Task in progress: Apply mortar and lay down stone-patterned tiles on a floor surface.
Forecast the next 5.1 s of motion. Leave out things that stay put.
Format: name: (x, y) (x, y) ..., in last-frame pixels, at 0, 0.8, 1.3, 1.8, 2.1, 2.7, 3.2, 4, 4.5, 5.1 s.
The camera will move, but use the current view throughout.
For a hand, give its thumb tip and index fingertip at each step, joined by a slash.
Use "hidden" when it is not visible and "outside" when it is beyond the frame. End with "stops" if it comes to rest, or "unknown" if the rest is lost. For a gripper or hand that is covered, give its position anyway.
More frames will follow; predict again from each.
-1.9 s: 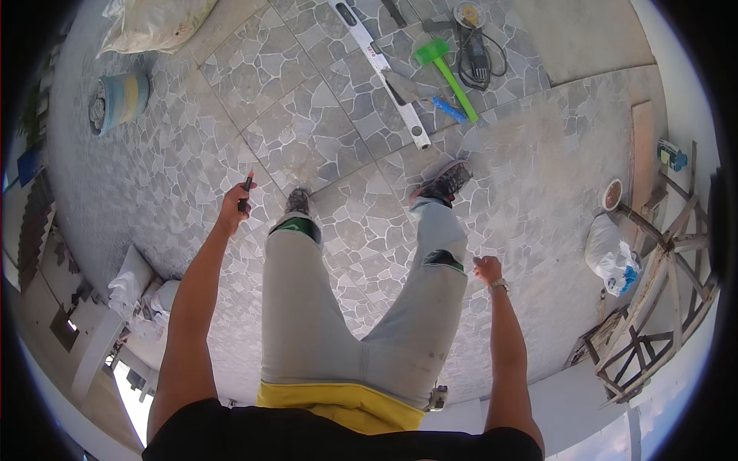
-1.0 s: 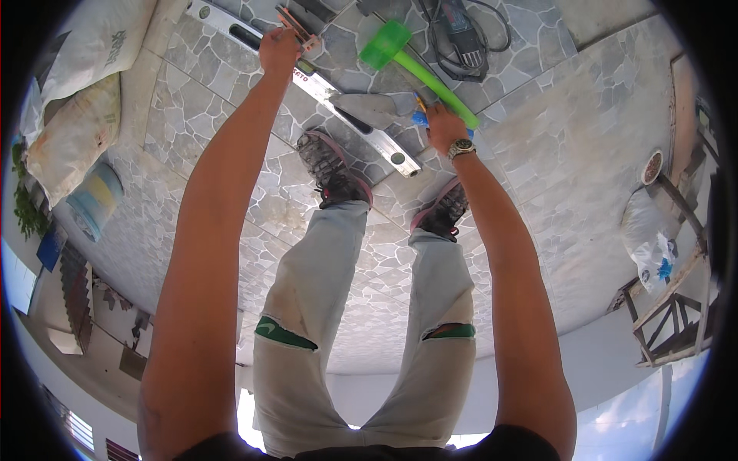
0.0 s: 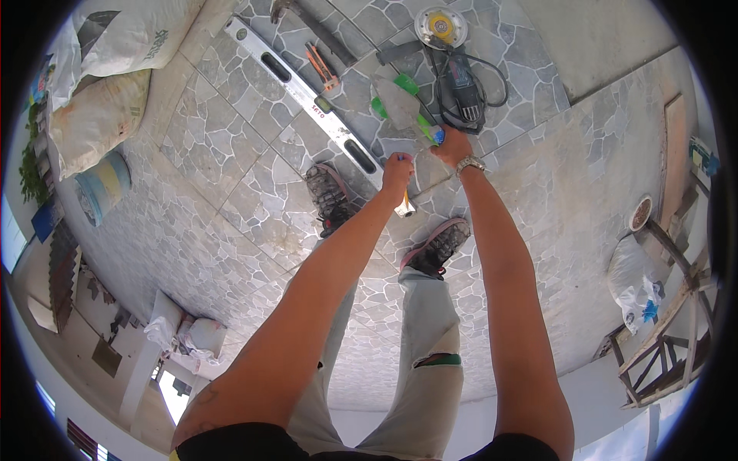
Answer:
green rubber mallet: (415, 115) (320, 152) (274, 86) (224, 64) (204, 49) (211, 47) (226, 29) (206, 27) (211, 50) (209, 63)
blue-handled trowel: (414, 116) (293, 153) (224, 76) (178, 61) (163, 53) (166, 44) (179, 24) (159, 27) (171, 41) (167, 57)
angle grinder with cord: (453, 71) (477, 64) (465, 51) outside outside outside stops
claw hammer: (314, 28) (314, 28) (314, 28) (314, 28) (314, 28) (330, 13) outside outside outside outside
small orange and black hand tool: (322, 67) (322, 67) (322, 67) (322, 67) (322, 67) (322, 67) (322, 67) (322, 67) (341, 57) outside
left hand: (421, 161)/(419, 158) (333, 166)/(334, 172) (298, 98)/(305, 115) (246, 68)/(262, 86) (226, 49)/(240, 65) (228, 44)/(239, 59) (249, 26)/(254, 41) (222, 23)/(233, 40) (226, 44)/(232, 60) (234, 47)/(242, 64)
right hand: (438, 148)/(445, 136) (451, 97)/(478, 89) (471, 80)/(499, 71) outside outside (345, 42)/(366, 33) outside outside (340, 75)/(361, 61) outside

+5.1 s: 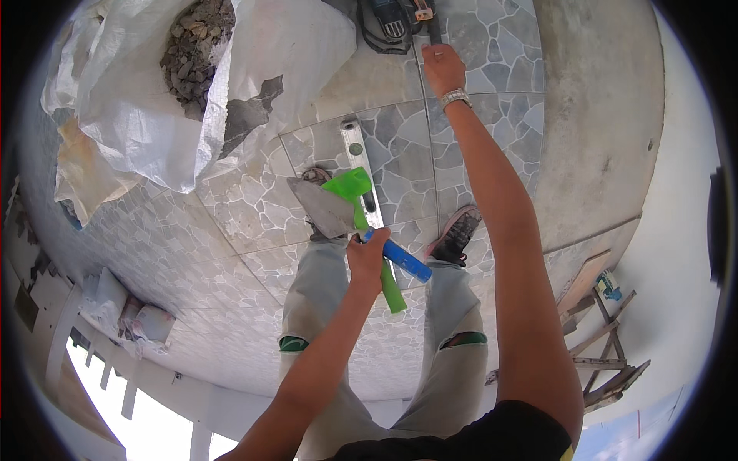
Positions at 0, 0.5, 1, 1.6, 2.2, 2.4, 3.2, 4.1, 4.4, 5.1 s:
silver spirit level: (372, 210) (387, 207) (464, 75) outside outside outside hidden hidden hidden hidden
green rubber mallet: (361, 219) (342, 208) (364, 202) (377, 178) (454, 216) (488, 197) hidden hidden hidden hidden
blue-handled trowel: (354, 230) (333, 223) (358, 213) (377, 191) (448, 236) (490, 235) hidden hidden hidden hidden
left hand: (395, 231)/(387, 235) (372, 219)/(362, 221) (390, 215)/(382, 218) (400, 187)/(387, 197) (467, 229)/(467, 232) (496, 216)/(496, 221) unknown
right hand: (432, 56)/(442, 56) (379, 208)/(399, 195) (449, 96)/(468, 92) (526, 50)/(526, 45) (503, 50)/(514, 35) (530, 64)/(539, 50) (682, 202)/(685, 198) unknown

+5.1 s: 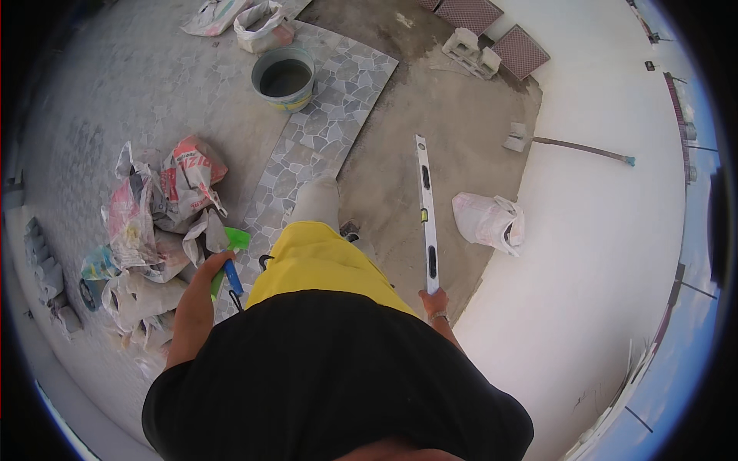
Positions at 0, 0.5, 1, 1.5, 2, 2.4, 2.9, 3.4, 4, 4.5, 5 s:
silver spirit level: (427, 214) (464, 153) (445, 34) outside outside outside outside (232, 7) (246, 7) stops
green rubber mallet: (228, 251) (282, 190) (303, 143) (418, 157) (354, 92) (331, 41) (355, 12) (335, 14) outside outside (265, 11)
blue-handled trowel: (225, 258) (283, 200) (307, 153) (423, 164) (364, 95) (345, 39) (366, 6) (346, 6) outside outside outside
left hand: (233, 256)/(231, 265) (291, 190)/(287, 201) (312, 141)/(314, 155) (425, 150)/(428, 159) (370, 85)/(366, 100) (352, 31)/(350, 44) (367, 0)/(369, 9) (343, 3)/(342, 15) outside outside (269, 7)/(269, 12)
right hand: (419, 293)/(430, 293) (483, 222)/(494, 224) (489, 86)/(494, 84) outside outside outside outside (281, 11)/(277, 7) outside outside outside

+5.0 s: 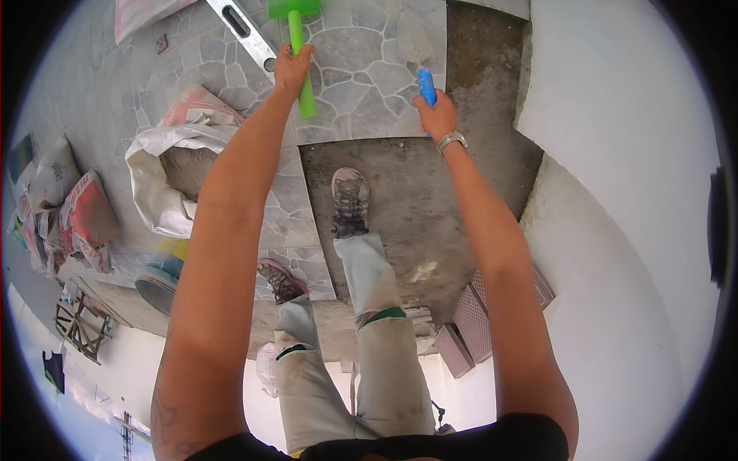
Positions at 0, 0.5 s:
green rubber mallet: (297, 41) (320, 24)
blue-handled trowel: (421, 66) (396, 19)
right hand: (414, 96)/(422, 103) (390, 74)/(400, 66)

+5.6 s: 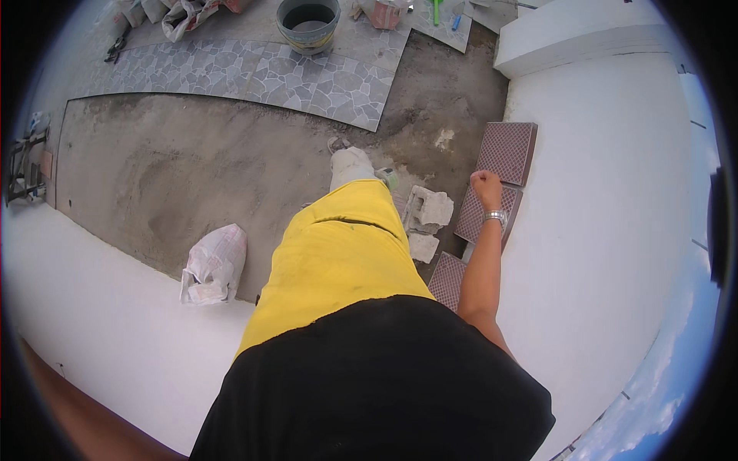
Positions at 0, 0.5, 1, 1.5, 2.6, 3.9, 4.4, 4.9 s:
long brown-handled shovel: hidden (314, 367) (314, 367) (321, 364) (240, 312) (282, 135) (267, 157) (211, 199)
right hand: (475, 176)/(474, 178) (406, 127)/(403, 130) (293, 84)/(294, 85) (298, 66)/(303, 64) outside (420, 109)/(423, 98) (369, 129)/(385, 117) (246, 179)/(252, 173)

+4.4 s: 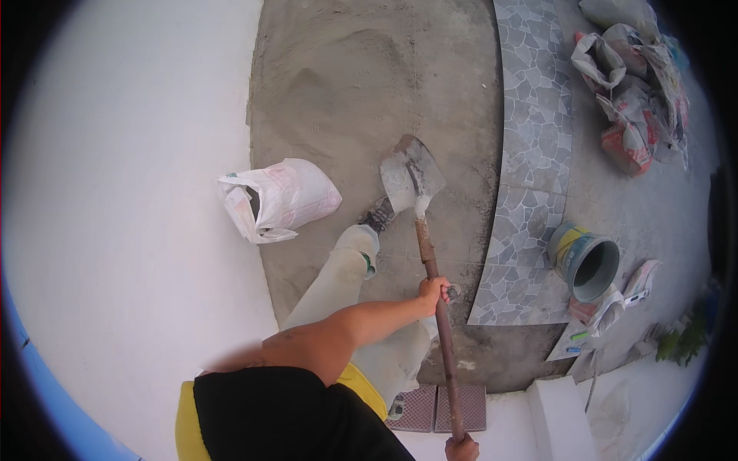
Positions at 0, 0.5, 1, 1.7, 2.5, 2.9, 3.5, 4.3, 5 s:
long brown-handled shovel: (432, 273) (368, 166) (366, 183) (369, 238) (390, 307) (433, 345) (482, 363) (439, 364) (387, 309)
left hand: (447, 280)/(443, 282) (369, 141)/(366, 143) (372, 165)/(369, 167) (384, 224)/(380, 226) (401, 328)/(402, 324) (438, 362)/(439, 358) (494, 376)/(494, 373) (450, 383)/(450, 380) (400, 317)/(396, 314)
right hand: (449, 438)/(459, 437) (405, 274)/(413, 275) (411, 297)/(415, 294) (372, 353)/(376, 350) (300, 362)/(300, 362) (338, 373)/(335, 375) (444, 392)/(440, 391) (337, 390)/(336, 388) (342, 406)/(345, 406)

